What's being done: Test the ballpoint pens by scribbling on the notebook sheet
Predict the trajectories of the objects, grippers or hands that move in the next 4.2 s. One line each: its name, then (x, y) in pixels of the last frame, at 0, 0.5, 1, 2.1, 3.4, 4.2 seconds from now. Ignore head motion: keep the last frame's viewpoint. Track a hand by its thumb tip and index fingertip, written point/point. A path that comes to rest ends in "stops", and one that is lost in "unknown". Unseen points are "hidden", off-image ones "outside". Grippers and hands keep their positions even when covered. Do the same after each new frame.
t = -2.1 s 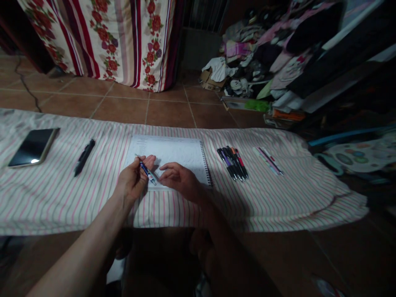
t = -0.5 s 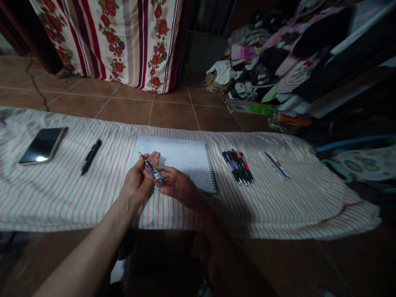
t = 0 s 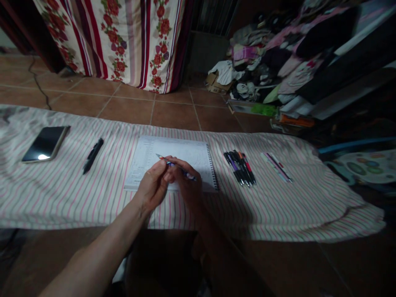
blue patterned ballpoint pen: (176, 167) (194, 164) (198, 178) (193, 181) (156, 153) (155, 155)
left hand: (167, 160)/(172, 160) (174, 225)/(185, 218) (156, 216)/(167, 205) (163, 205)/(169, 196) (142, 180)/(146, 173) (142, 181)/(148, 172)
right hand: (173, 166)/(169, 161) (180, 159)/(184, 162) (179, 173)/(180, 173) (176, 182)/(177, 187) (140, 152)/(141, 154) (141, 155)/(141, 158)

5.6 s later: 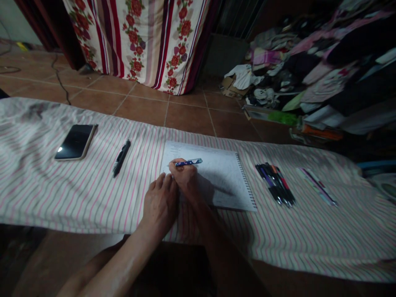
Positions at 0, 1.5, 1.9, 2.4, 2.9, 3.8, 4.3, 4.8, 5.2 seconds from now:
blue patterned ballpoint pen: (185, 163) hidden (342, 181) (309, 189) (300, 188) stops
left hand: (173, 191)/(179, 183) (180, 188)/(177, 184) (187, 192)/(184, 186) (195, 194)/(194, 189) (197, 195)/(195, 188) (197, 196)/(193, 188) (196, 190)/(193, 186) (169, 176)/(168, 172) (125, 167)/(122, 161)

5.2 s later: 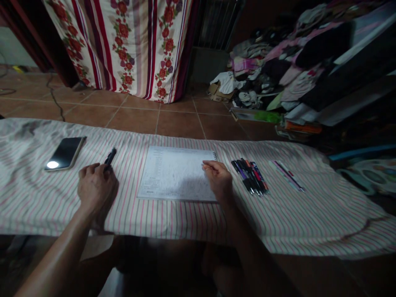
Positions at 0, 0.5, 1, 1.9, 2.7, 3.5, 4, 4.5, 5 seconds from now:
black and clear ballpoint pen: (107, 163) (111, 164) (116, 158) (162, 161) (173, 169) (172, 170) stops
left hand: (109, 171)/(107, 166) (110, 171)/(111, 167) (112, 164)/(110, 157) (170, 167)/(168, 163) (180, 170)/(180, 165) (180, 169)/(181, 165) (183, 169)/(182, 166) (180, 169)/(180, 165) (183, 169)/(181, 166)
right hand: (206, 166)/(203, 163) (203, 165)/(201, 162) (201, 166)/(199, 162) (186, 168)/(181, 168) (193, 166)/(190, 163) (195, 165)/(191, 163) (195, 165)/(192, 163) (194, 164)/(191, 161) (195, 164)/(192, 167)

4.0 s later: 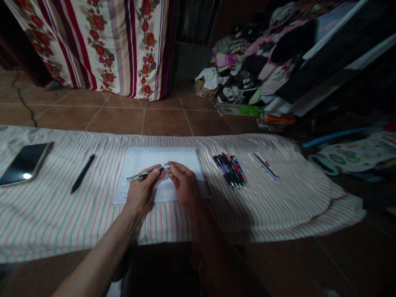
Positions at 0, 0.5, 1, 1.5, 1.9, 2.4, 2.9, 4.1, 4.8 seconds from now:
black and clear ballpoint pen: (147, 173) (147, 173) (147, 174) (149, 175) (161, 169) (157, 176) stops
left hand: (159, 170)/(158, 166) (156, 170)/(156, 166) (159, 170)/(158, 166) (162, 171)/(160, 167) (157, 169)/(156, 165) (156, 180)/(159, 174) stops
right hand: (170, 164)/(169, 163) (169, 164)/(167, 161) (170, 164)/(169, 166) (171, 163)/(170, 167) (180, 162)/(180, 163) (172, 166)/(170, 166) (172, 164)/(171, 170) stops

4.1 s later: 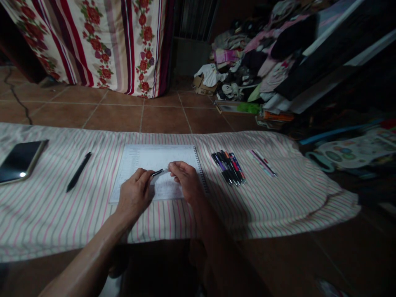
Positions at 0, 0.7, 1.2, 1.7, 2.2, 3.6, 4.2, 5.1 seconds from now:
right hand: (170, 164)/(169, 168) (169, 164)/(170, 169) (173, 165)/(171, 163) (174, 163)/(174, 162) (177, 162)/(176, 160) (186, 169)/(183, 169) (191, 166)/(188, 159) (188, 159)/(190, 154)

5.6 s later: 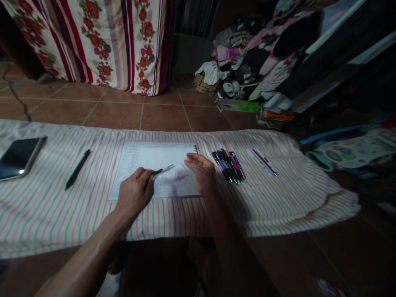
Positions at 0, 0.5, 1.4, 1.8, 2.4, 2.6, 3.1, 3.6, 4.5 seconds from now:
right hand: (185, 160)/(187, 154) (174, 165)/(173, 166) (182, 160)/(179, 159) (182, 160)/(179, 159) (181, 160)/(178, 160) (179, 164)/(175, 165) (179, 165)/(175, 164) (189, 161)/(185, 157) (193, 161)/(194, 153)

